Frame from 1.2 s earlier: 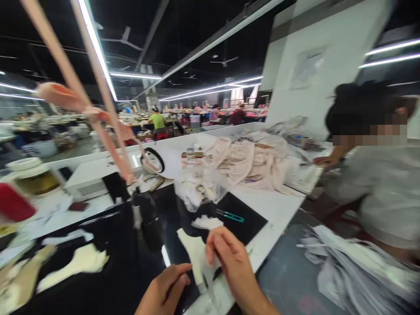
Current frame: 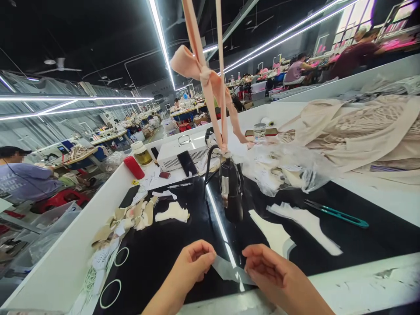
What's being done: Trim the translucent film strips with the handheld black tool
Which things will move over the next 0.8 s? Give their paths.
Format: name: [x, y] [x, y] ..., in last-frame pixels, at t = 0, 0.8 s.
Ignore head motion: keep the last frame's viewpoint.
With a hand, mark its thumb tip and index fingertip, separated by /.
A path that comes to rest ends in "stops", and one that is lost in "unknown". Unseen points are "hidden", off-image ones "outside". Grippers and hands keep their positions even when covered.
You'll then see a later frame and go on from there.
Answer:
translucent film strip: [231, 272] [218, 278]
right hand: [247, 266]/[244, 256] [235, 273]/[228, 274]

